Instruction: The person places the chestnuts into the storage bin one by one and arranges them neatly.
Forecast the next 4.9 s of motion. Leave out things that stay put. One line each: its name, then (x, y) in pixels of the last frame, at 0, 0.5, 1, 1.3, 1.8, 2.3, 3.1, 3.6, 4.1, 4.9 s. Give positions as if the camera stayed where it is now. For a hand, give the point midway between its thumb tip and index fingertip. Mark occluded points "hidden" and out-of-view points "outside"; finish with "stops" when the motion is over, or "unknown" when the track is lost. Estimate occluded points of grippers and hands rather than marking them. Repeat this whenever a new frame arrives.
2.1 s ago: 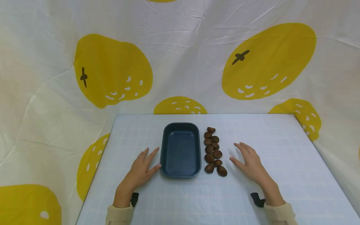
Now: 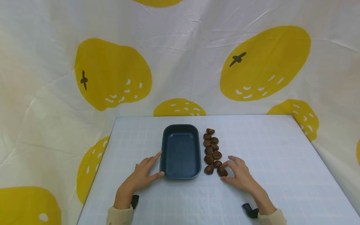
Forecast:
brown chestnut: (222, 172) (225, 172) (220, 162) (213, 151) (197, 135) (180, 127) (173, 134) stops
right hand: (223, 175) (225, 175) (219, 165) (212, 154) (197, 138) (179, 129) (171, 137) (171, 138) (172, 136) (183, 130)

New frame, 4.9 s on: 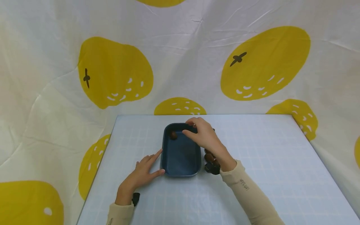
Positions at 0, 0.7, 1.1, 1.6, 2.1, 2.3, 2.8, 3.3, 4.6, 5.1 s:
brown chestnut: (217, 163) (217, 163) (217, 163) (217, 163) (217, 163) (218, 163) (218, 163) (218, 163) (204, 144) (189, 132)
right hand: (183, 129) (206, 141) (217, 149) (220, 162) (219, 165) (218, 165) (218, 165) (218, 165) (205, 146) (189, 134)

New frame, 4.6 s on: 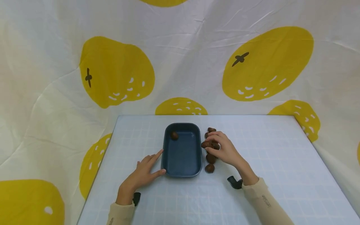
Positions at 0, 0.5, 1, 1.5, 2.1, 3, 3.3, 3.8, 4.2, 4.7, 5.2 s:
brown chestnut: (205, 144) (191, 132) (176, 129) (173, 133) (172, 139) stops
right hand: (206, 147) (190, 134) (175, 129) (171, 134) (170, 141) (170, 142) (169, 140) (174, 130) (188, 134) (214, 138) (220, 147)

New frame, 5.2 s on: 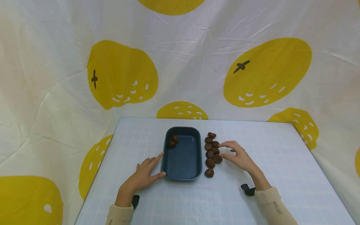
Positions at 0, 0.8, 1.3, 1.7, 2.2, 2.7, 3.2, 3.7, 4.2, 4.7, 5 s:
brown chestnut: (218, 159) (218, 159) (218, 159) (218, 159) (218, 158) (219, 156) (214, 151) (205, 146) (190, 139) (176, 137) (172, 141)
right hand: (220, 151) (218, 159) (218, 160) (218, 160) (219, 160) (220, 158) (215, 153) (204, 148) (189, 141) (175, 138) (170, 143)

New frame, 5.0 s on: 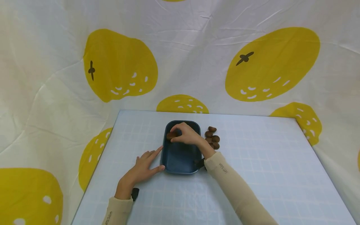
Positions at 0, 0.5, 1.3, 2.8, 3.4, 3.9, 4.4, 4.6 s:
brown chestnut: (171, 136) (171, 140) (171, 143) stops
right hand: (170, 137) (169, 141) (169, 144) (206, 134) (219, 141) (218, 146) stops

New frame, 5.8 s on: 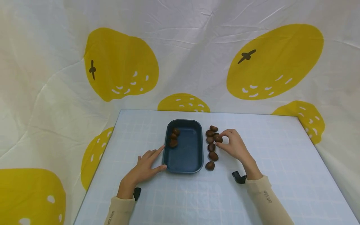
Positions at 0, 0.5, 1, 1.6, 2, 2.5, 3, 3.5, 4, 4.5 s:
brown chestnut: (219, 139) (207, 132) (189, 130) (174, 138) (172, 146) (172, 148) (172, 150) stops
right hand: (218, 142) (207, 136) (187, 133) (172, 141) (171, 149) (170, 152) (170, 151) (174, 141) (192, 135) (210, 132)

